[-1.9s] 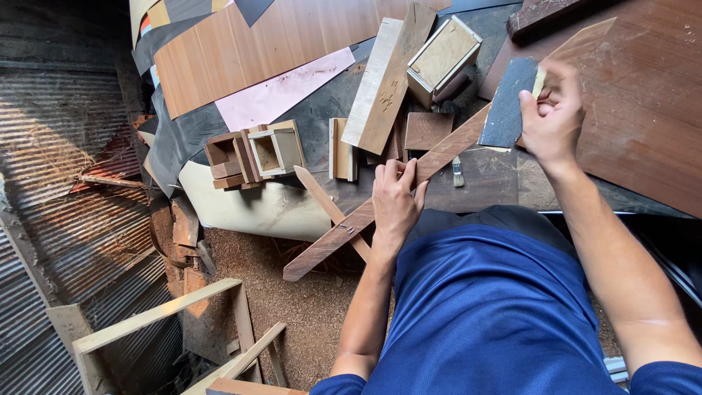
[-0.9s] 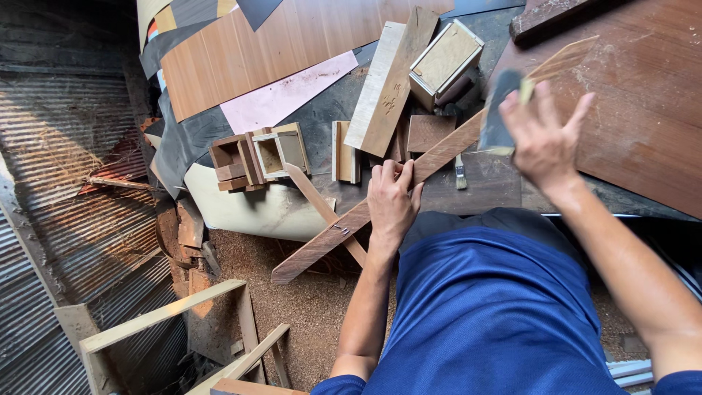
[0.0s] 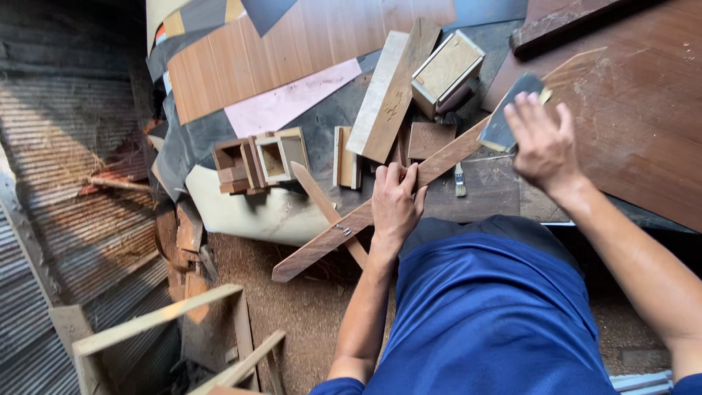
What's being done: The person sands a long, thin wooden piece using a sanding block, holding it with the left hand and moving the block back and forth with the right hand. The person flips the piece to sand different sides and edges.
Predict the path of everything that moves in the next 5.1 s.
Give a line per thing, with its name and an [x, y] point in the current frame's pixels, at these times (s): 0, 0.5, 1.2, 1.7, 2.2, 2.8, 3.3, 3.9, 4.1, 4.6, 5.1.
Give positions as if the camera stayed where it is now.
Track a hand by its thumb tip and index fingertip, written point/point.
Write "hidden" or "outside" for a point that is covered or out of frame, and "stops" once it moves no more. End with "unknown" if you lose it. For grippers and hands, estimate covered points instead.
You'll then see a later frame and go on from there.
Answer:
long wooden cross with pointed ends: [441, 162] [441, 163] [450, 166] [460, 166] [446, 171] [449, 172] [450, 167] [467, 164] [477, 155] [485, 149] [484, 121]
dark gray sanding block: [512, 112] [568, 75] [510, 124] [529, 122] [475, 161] [513, 130] [501, 143] [490, 158] [501, 158] [516, 142] [460, 147]
left hand: [425, 189]/[415, 163] [426, 190]/[416, 164] [433, 193]/[425, 166] [438, 195]/[429, 169] [436, 194]/[428, 168] [438, 193]/[430, 168] [437, 180]/[443, 157] [461, 172]/[467, 151] [466, 186]/[476, 162] [386, 154]/[379, 149] [386, 162]/[390, 190]
right hand: [526, 127]/[512, 104] [573, 110]/[571, 67] [520, 137]/[507, 117] [529, 139]/[521, 122] [498, 166]/[476, 149] [522, 146]/[506, 124] [519, 153]/[503, 133] [494, 162]/[480, 147] [503, 157]/[492, 144] [515, 144]/[504, 133] [474, 173]/[450, 146]

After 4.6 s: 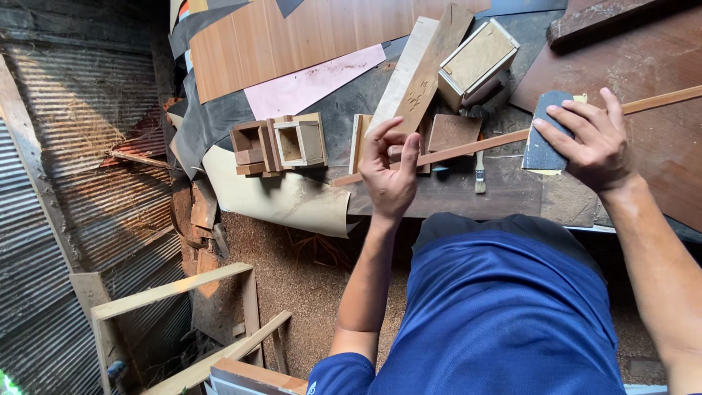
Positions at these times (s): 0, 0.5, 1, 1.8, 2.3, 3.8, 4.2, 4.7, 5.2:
long wooden cross with pointed ends: [518, 136] [522, 104] [519, 104] [529, 121] [521, 107] [547, 90] [546, 88] [540, 88] [540, 89]
dark gray sanding block: [548, 132] [488, 135] [479, 126] [484, 142] [493, 124] [513, 108] [521, 103] [485, 110] [499, 117]
left hand: [415, 135]/[407, 130] [414, 144]/[415, 173] [441, 141]/[432, 168] [439, 145]/[436, 136] [452, 126]/[448, 120] [475, 114]/[479, 104] [477, 110]/[470, 107] [473, 107]/[469, 103] [470, 108]/[466, 103]
right hand: [547, 134]/[537, 123] [500, 163]/[478, 133] [489, 144]/[474, 125] [498, 140]/[481, 134] [500, 147]/[488, 116] [498, 138]/[505, 98] [502, 133]/[510, 89] [481, 142]/[477, 109] [493, 153]/[486, 114]

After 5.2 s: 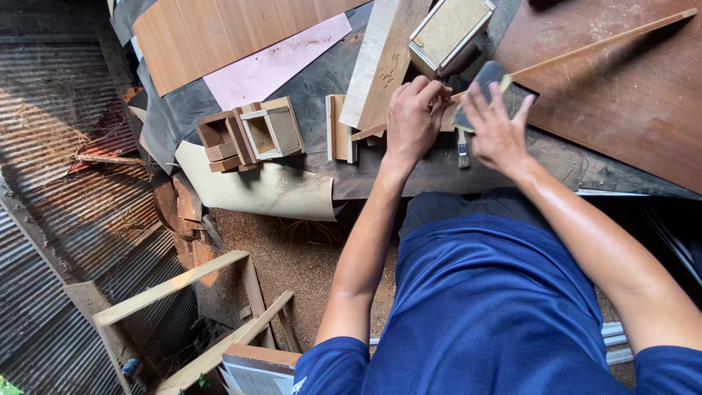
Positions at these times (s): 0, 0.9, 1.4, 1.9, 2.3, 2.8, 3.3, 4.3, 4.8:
dark gray sanding block: [483, 95] [510, 78] [542, 66] [551, 66] [526, 77] [538, 72] [536, 68] [505, 82] [480, 86]
right hand: [479, 135]/[469, 94] [499, 112]/[497, 61] [525, 92]/[535, 47] [519, 92]/[530, 51] [504, 101]/[510, 62] [510, 96]/[522, 59] [503, 93]/[514, 56] [487, 120]/[490, 73] [476, 120]/[473, 77]

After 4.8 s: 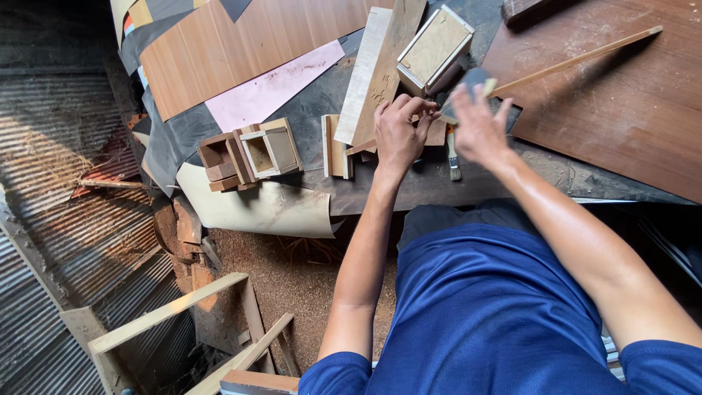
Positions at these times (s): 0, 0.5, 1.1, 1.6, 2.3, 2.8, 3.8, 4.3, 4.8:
long wooden cross with pointed ends: [503, 90] [502, 87] [502, 89] [501, 91] [480, 104] [450, 100] [449, 104] [453, 102] [461, 106]
dark gray sanding block: [466, 95] [460, 101] [472, 100] [490, 92] [502, 95] [461, 102] [513, 80] [523, 76] [518, 80]
left hand: [433, 113]/[433, 107] [432, 111]/[432, 105] [432, 113]/[432, 107] [435, 116]/[434, 109] [415, 131]/[409, 129] [378, 123]/[373, 118] [390, 123]/[390, 113] stops
right hand: [464, 127]/[459, 87] [468, 134]/[453, 93] [478, 137]/[460, 96] [494, 125]/[479, 82] [497, 131]/[495, 86] [463, 140]/[453, 98] [497, 114]/[501, 68] [506, 103]/[516, 62] [498, 113]/[510, 69]

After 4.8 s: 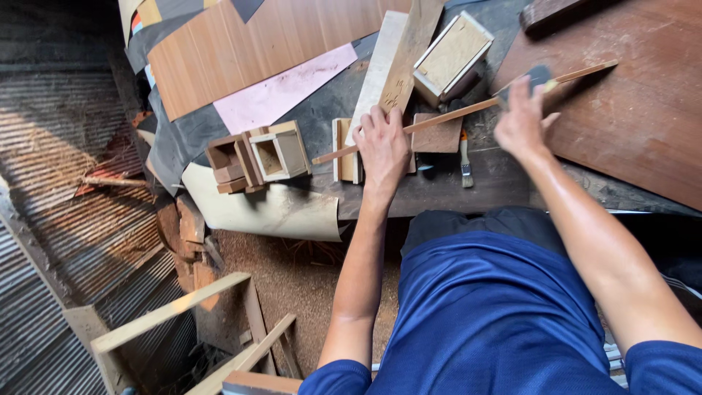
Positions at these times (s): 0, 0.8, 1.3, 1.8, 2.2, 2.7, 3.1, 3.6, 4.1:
long wooden cross with pointed ends: [468, 111] [460, 112] [463, 109] [485, 122] [489, 124] stops
dark gray sanding block: [524, 87] [499, 96] [448, 119] [468, 135] [476, 134] [464, 135] [459, 133] [437, 153] [441, 149]
left hand: [396, 125]/[395, 117] [390, 127]/[389, 118] [398, 139]/[397, 125] [393, 159]/[389, 154] [405, 172]/[392, 155] [411, 171]/[402, 152] [402, 172]/[408, 140] [403, 175]/[402, 135] [406, 174]/[425, 145]
right hand: [503, 118]/[516, 76] [488, 131]/[485, 86] [454, 139]/[438, 114] [469, 140]/[457, 131] [476, 143]/[463, 132] [474, 172]/[448, 136] [465, 170]/[445, 133] [462, 175]/[436, 148] [449, 180]/[437, 146]

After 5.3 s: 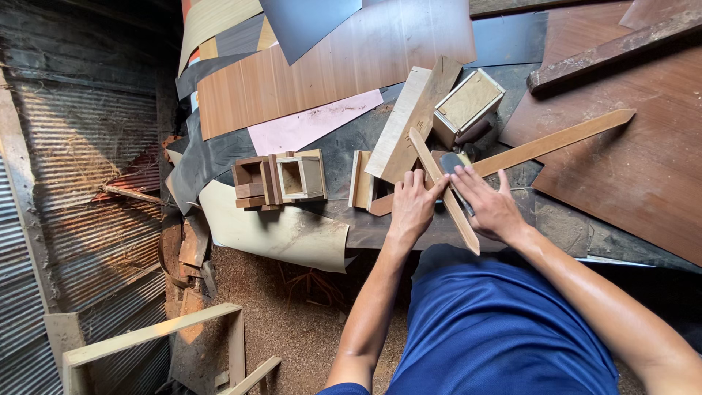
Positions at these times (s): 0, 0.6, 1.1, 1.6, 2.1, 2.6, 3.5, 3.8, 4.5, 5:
long wooden cross with pointed ends: [505, 160] [506, 162] [508, 161] [508, 162] [506, 160] [504, 161] [499, 154] [489, 156] [483, 157] [481, 159]
dark gray sanding block: [461, 180] [462, 177] [480, 168] [469, 174] [465, 170] [459, 172] [466, 160] [491, 151] [460, 162] [476, 154]
left hand: [424, 195]/[448, 174] [423, 196]/[446, 173] [425, 195]/[450, 174] [426, 195]/[451, 177] [424, 195]/[448, 178] [426, 193]/[449, 175] [420, 193]/[442, 174] [407, 194]/[430, 176] [402, 197]/[426, 177] [402, 197]/[425, 178]
right hand: [477, 203]/[455, 172] [477, 203]/[456, 170] [484, 193]/[470, 162] [481, 199]/[465, 167] [464, 194]/[461, 164] [458, 194]/[452, 173] [472, 180]/[466, 171] [483, 171]/[478, 155] [464, 184]/[455, 166] [477, 174]/[470, 156]

